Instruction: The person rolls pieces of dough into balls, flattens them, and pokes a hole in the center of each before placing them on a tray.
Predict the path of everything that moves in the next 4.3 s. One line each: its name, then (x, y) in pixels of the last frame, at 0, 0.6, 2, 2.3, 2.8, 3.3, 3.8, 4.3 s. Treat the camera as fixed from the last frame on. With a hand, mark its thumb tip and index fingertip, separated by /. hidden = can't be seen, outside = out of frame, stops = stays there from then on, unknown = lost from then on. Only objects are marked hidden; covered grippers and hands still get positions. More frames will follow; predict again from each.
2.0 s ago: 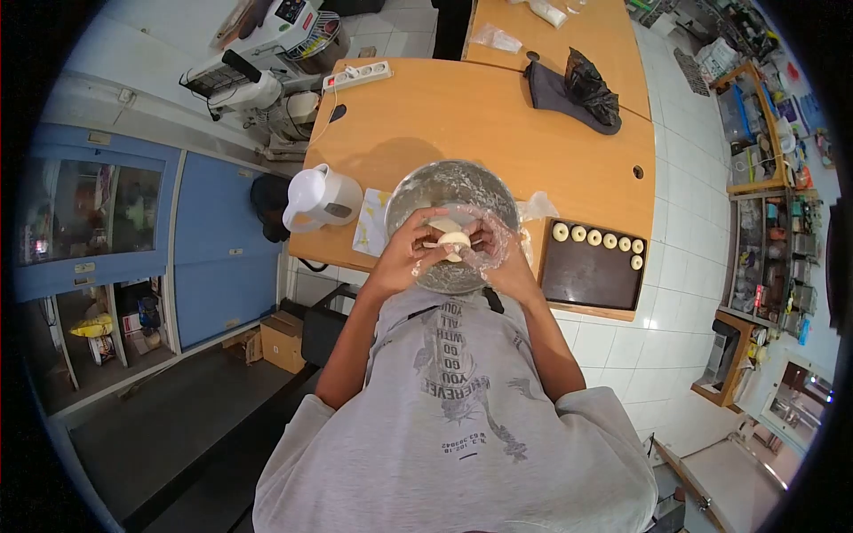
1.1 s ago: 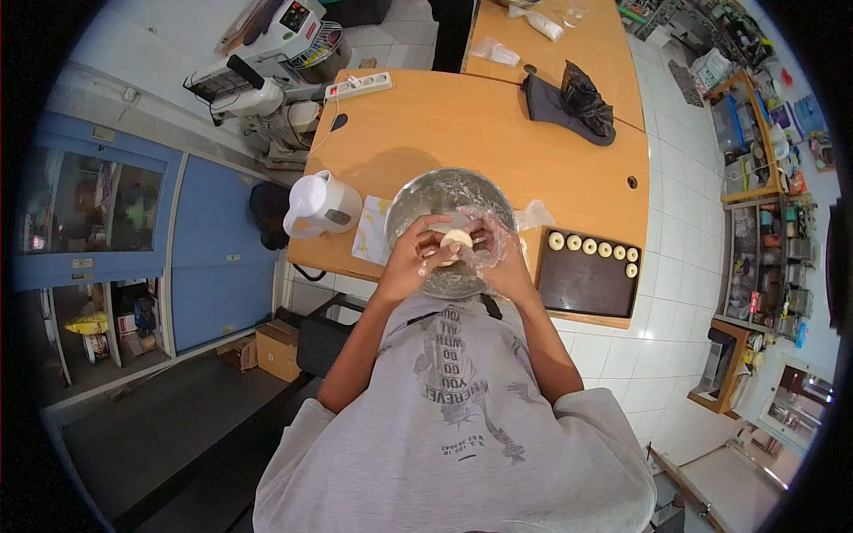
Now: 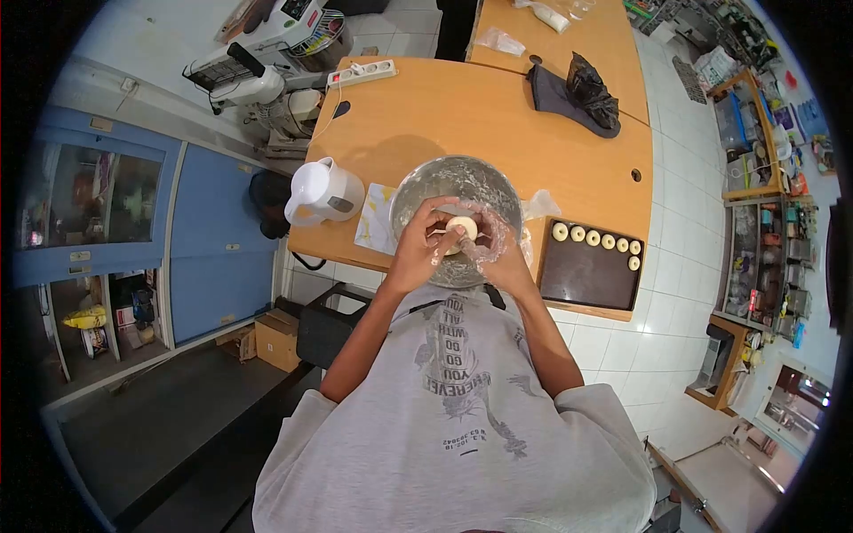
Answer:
right hand: (459, 233)/(462, 204) (459, 231)/(461, 203) (470, 225)/(468, 208) (467, 229)/(472, 209) (460, 237)/(466, 215) (460, 237)/(463, 211) (464, 236)/(467, 217) (474, 239)/(480, 206)

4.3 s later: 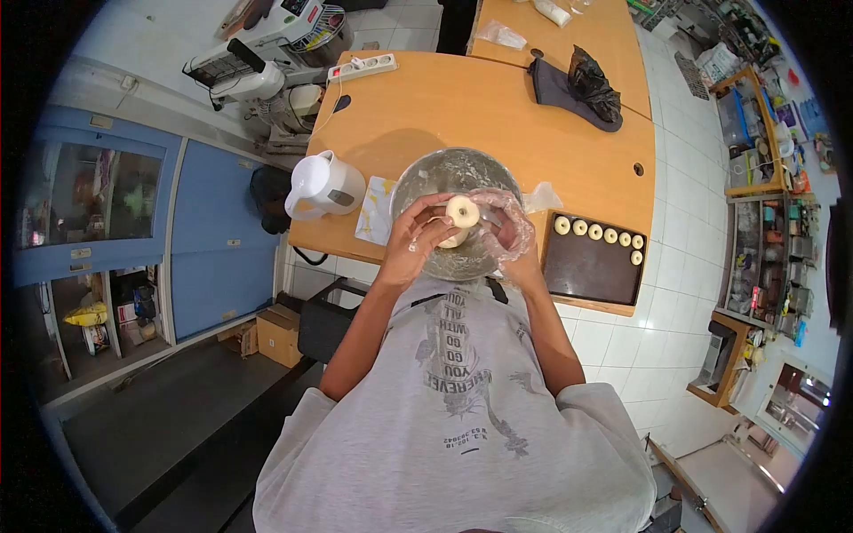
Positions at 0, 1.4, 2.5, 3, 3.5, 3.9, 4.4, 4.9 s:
left hand: (447, 215)/(450, 194) (464, 225)/(462, 204) (462, 225)/(463, 203) (463, 221)/(463, 202) (452, 219)/(453, 199) (452, 217)/(452, 197) (459, 222)/(458, 200) (464, 227)/(462, 202)

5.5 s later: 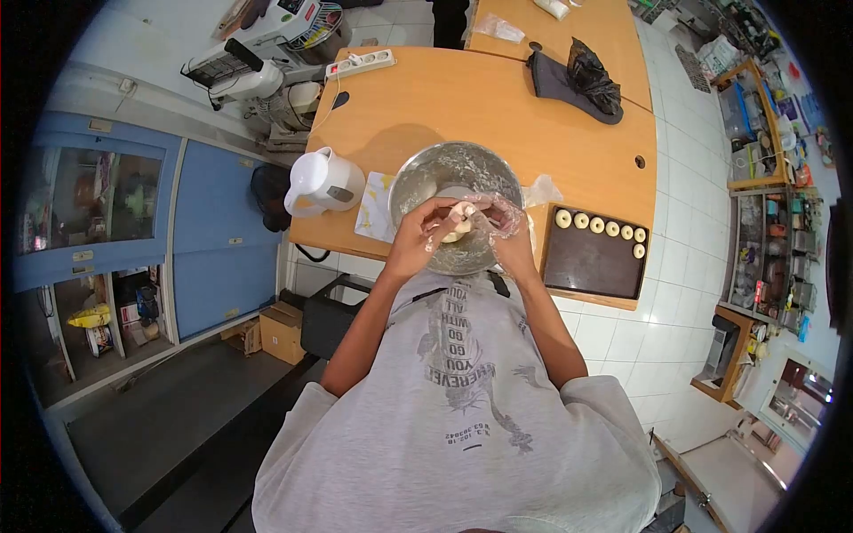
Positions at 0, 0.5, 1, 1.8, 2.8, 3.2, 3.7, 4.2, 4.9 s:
small dough ring: (462, 215) (469, 216) (462, 216) (442, 216) (430, 217) (426, 228) (420, 237) (423, 237) (428, 237)
left hand: (457, 217)/(460, 202) (463, 221)/(463, 201) (455, 218)/(458, 195) (439, 223)/(435, 196) (427, 218)/(429, 198) (421, 230)/(423, 208) (412, 224)/(422, 221) (419, 237)/(425, 224) (427, 241)/(426, 211)
right hand: (470, 210)/(469, 199) (471, 219)/(473, 198) (467, 223)/(466, 198) (447, 225)/(448, 203) (432, 223)/(440, 200) (427, 236)/(436, 211) (426, 234)/(431, 222) (437, 233)/(439, 221) (429, 246)/(436, 220)

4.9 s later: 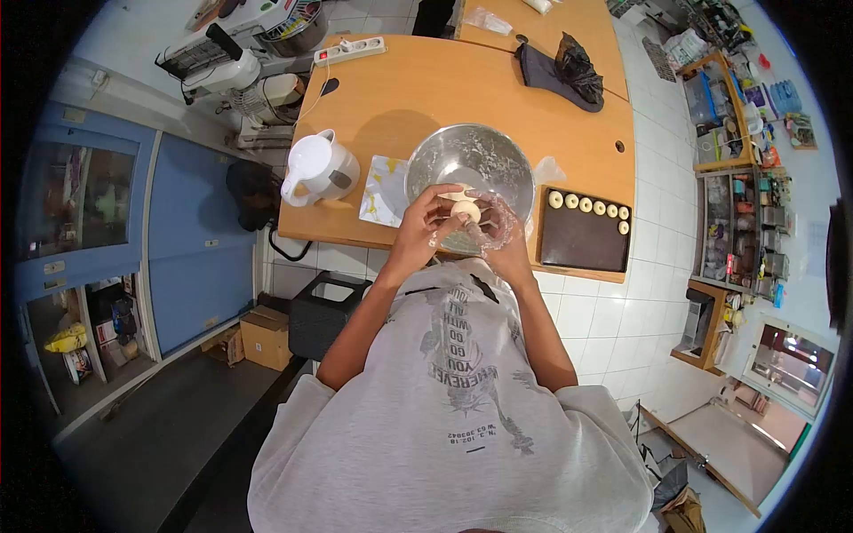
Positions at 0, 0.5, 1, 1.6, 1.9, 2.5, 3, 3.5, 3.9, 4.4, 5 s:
small dough ring: (465, 212) (473, 207) (472, 204) (459, 214) (455, 219) (464, 213) (511, 213) (587, 220) (623, 230) (621, 239) (612, 228)
left hand: (467, 215)/(462, 186) (467, 208)/(464, 185) (468, 208)/(469, 191) (451, 211)/(453, 197) (452, 221)/(455, 205) (462, 223)/(460, 194) (513, 220)/(512, 194) (598, 228)/(593, 209) (631, 228)/(625, 219) (627, 233)/(623, 231) (612, 225)/(608, 222)
right hand: (465, 221)/(470, 195) (479, 216)/(481, 195) (475, 211)/(480, 188) (465, 218)/(467, 199) (467, 221)/(469, 203) (475, 212)/(477, 194) (519, 216)/(523, 201) (595, 222)/(602, 204) (633, 232)/(638, 217) (628, 240)/(631, 233) (622, 228)/(624, 221)

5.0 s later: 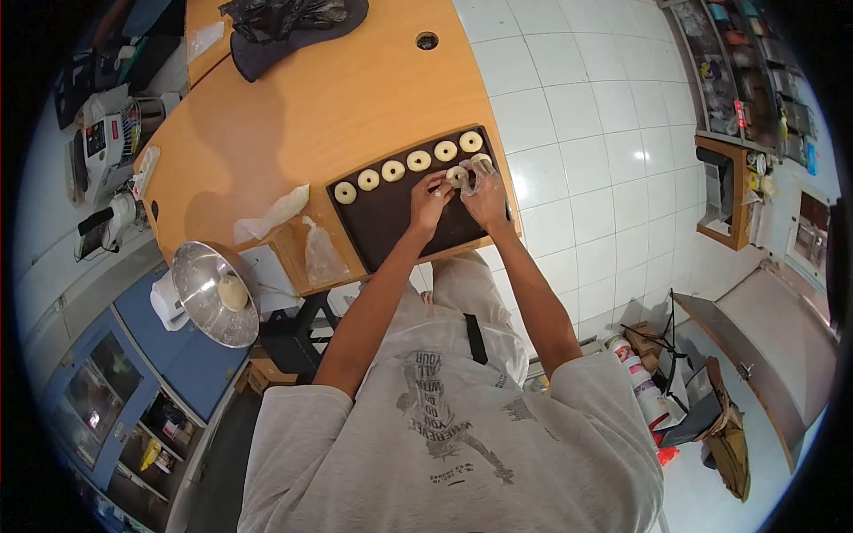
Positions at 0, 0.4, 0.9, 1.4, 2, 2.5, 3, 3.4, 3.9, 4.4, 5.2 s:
large dough lump: (232, 292) (232, 292) (232, 292) (232, 292) (232, 292) (232, 292) (230, 293) (248, 269) (227, 286) (252, 279) (207, 297)
steel mixing bowl: (216, 293) (216, 293) (216, 293) (216, 293) (216, 293) (216, 293) (216, 293) (215, 296) (215, 294) (213, 300) (181, 329)
left hand: (449, 177)/(448, 169) (445, 178)/(439, 167) (450, 180)/(442, 168) (452, 176)/(445, 164) (391, 251)/(396, 241) (210, 312)/(214, 297) (170, 307)/(165, 296) (182, 295)/(170, 284) (185, 294)/(175, 282) (185, 293)/(173, 280) (181, 324)/(160, 310)
right hand: (462, 177)/(464, 162) (468, 175)/(467, 157) (469, 193)/(472, 174) (463, 192)/(468, 173) (425, 228)/(422, 219) (258, 292)/(251, 284) (216, 307)/(202, 288) (230, 284)/(226, 267) (206, 302)/(202, 278) (247, 298)/(228, 276) (181, 311)/(186, 288)

